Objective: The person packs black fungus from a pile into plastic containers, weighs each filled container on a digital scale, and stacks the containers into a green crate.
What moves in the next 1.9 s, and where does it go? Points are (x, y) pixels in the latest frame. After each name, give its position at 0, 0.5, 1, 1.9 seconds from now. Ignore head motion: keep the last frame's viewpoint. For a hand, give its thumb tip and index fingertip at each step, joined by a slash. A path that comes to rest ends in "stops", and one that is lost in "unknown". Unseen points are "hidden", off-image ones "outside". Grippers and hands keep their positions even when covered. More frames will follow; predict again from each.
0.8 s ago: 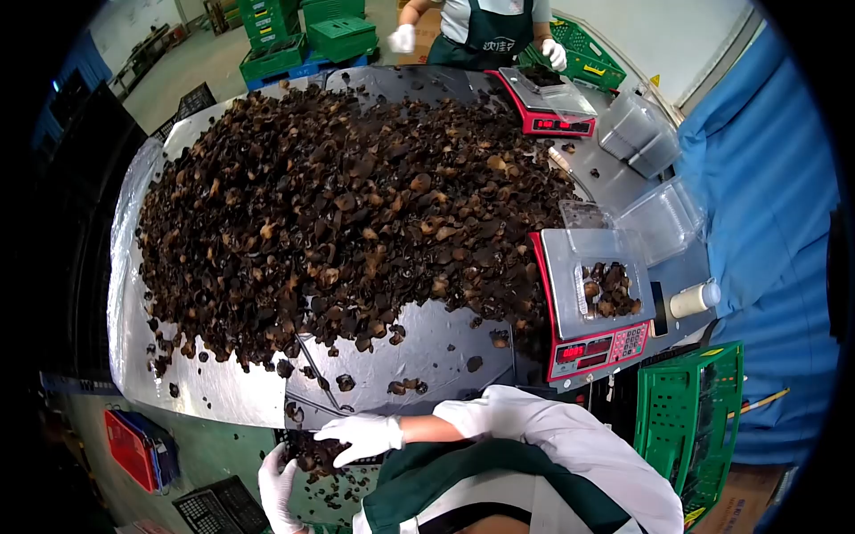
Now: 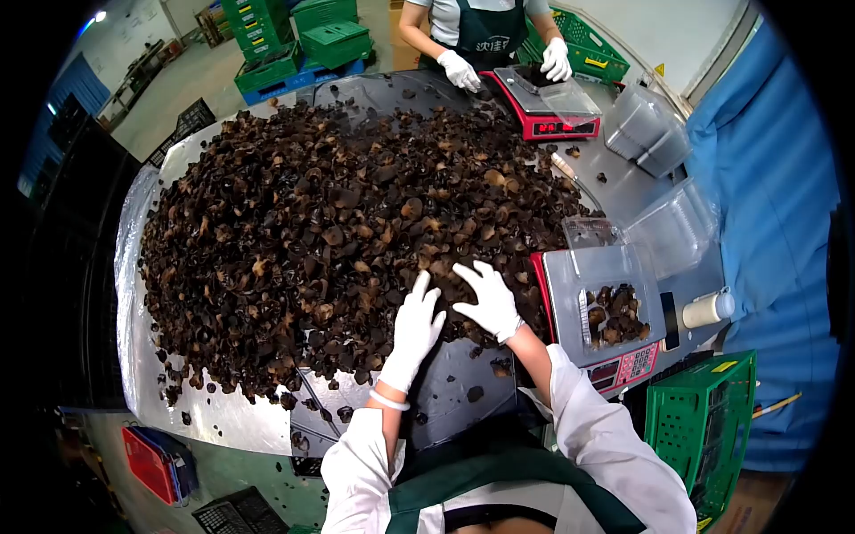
handful of black fungus: (446, 286) (419, 376) (440, 400) (443, 408)
left hand: (442, 315)/(438, 292) (419, 400)/(414, 395) (432, 420)/(428, 398) (418, 433)/(393, 399)
right hand: (456, 310)/(458, 266) (445, 395)/(428, 380) (457, 419)/(452, 389) (468, 414)/(475, 370)

